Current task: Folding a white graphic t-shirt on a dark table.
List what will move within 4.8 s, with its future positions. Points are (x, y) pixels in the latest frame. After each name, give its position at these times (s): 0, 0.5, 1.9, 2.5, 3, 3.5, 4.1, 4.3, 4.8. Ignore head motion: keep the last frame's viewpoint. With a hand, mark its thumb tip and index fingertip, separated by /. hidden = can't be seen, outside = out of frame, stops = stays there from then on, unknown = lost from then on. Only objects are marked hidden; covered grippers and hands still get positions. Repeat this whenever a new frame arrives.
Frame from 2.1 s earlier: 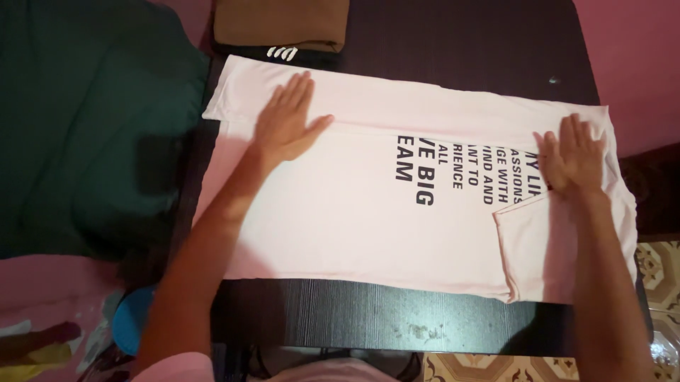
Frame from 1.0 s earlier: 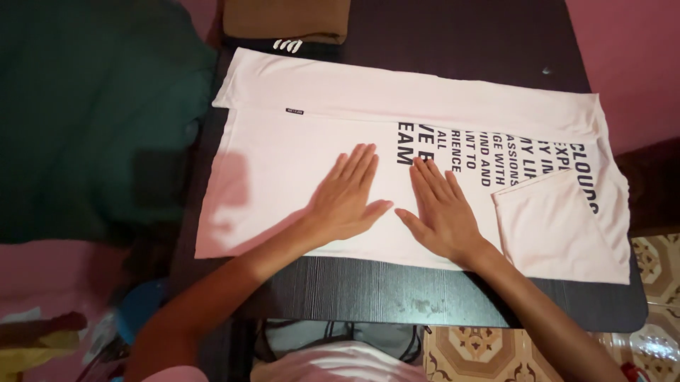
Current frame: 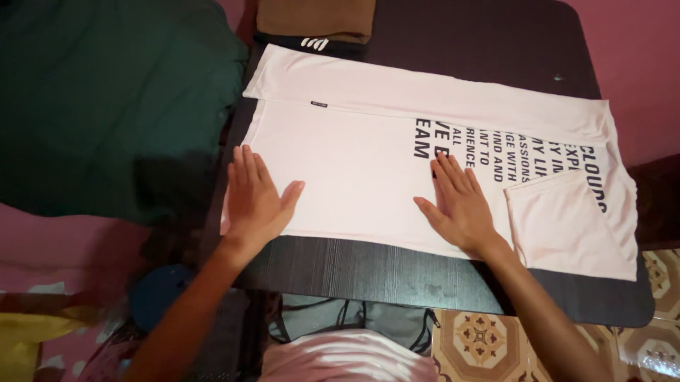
white graphic t-shirt: (430, 161) (435, 161) (437, 169) (442, 165) (444, 166) (454, 161) (459, 136) (457, 129) (449, 126)
left hand: (301, 184)/(257, 156) (421, 200)/(405, 155) (336, 232)/(335, 189) (332, 240)/(338, 213) (268, 231)/(281, 213) (261, 194)/(268, 187) (281, 112)/(281, 108) (284, 101)/(283, 98) (286, 98)/(282, 95)
right hand: (413, 200)/(433, 163) (410, 200)/(423, 164) (544, 244)/(536, 227) (589, 282)/(584, 249) (605, 271)/(605, 262) (639, 255)/(640, 246) (664, 184)/(670, 179) (657, 165)/(660, 159) (626, 154)/(630, 147)

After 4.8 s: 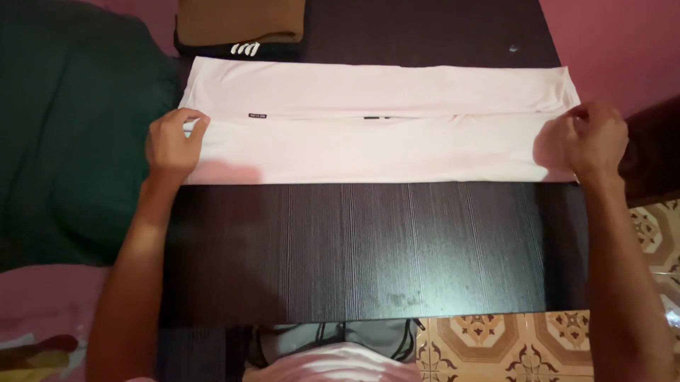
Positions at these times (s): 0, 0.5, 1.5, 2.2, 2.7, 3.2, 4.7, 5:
white graphic t-shirt: (382, 123) (386, 126) (386, 125) (380, 122) (375, 121) (373, 120) (365, 122) (363, 123)
left hand: (202, 121)/(199, 118) (186, 115)/(177, 119) (372, 145)/(354, 107) (286, 148)/(256, 106) (210, 148)/(167, 114) (187, 149)/(153, 112) (238, 168)/(203, 136) (229, 170)/(195, 138)
right hand: (573, 123)/(577, 114) (555, 134)/(564, 129) (425, 145)/(437, 109) (469, 127)/(490, 100) (519, 126)/(549, 106) (522, 130)/(553, 100) (394, 165)/(422, 132) (451, 159)/(479, 132)

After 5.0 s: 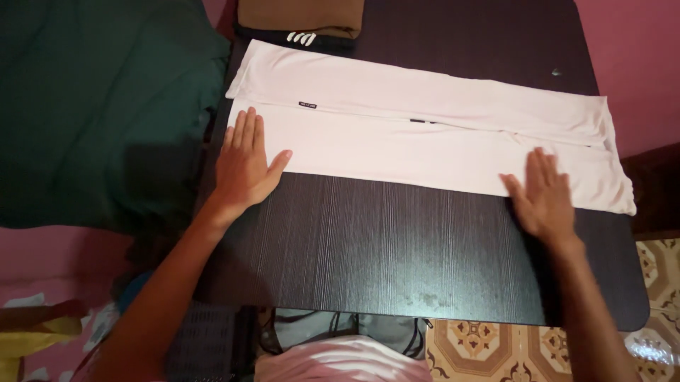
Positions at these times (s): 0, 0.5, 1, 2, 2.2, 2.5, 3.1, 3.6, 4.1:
white graphic t-shirt: (427, 127) (429, 128) (433, 130) (437, 133) (437, 134) (436, 135) (437, 135) (441, 135) (443, 149)
left hand: (286, 154)/(257, 117) (285, 154)/(255, 118) (305, 143)/(272, 106) (374, 109)/(355, 69) (335, 104)/(317, 63) (306, 104)/(288, 64) (369, 123)/(368, 78) (384, 132)/(395, 96) (407, 172)/(395, 132)
right hand: (508, 174)/(535, 152) (581, 180)/(610, 171) (575, 171)/(611, 156) (511, 117)/(534, 101) (550, 129)/(567, 114) (575, 137)/(600, 129) (526, 133)/(559, 124) (510, 135)/(539, 126) (501, 101)/(521, 93)

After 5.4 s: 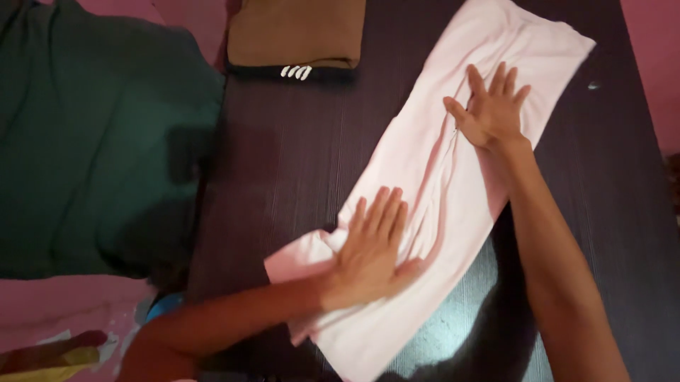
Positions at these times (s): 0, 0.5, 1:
white graphic t-shirt: (433, 186) (444, 178) (436, 163)
left hand: (421, 258)/(403, 204) (453, 166)/(442, 126) (440, 86)/(431, 54)
right hand: (446, 103)/(472, 68) (474, 75)/(500, 50) (469, 61)/(493, 40)

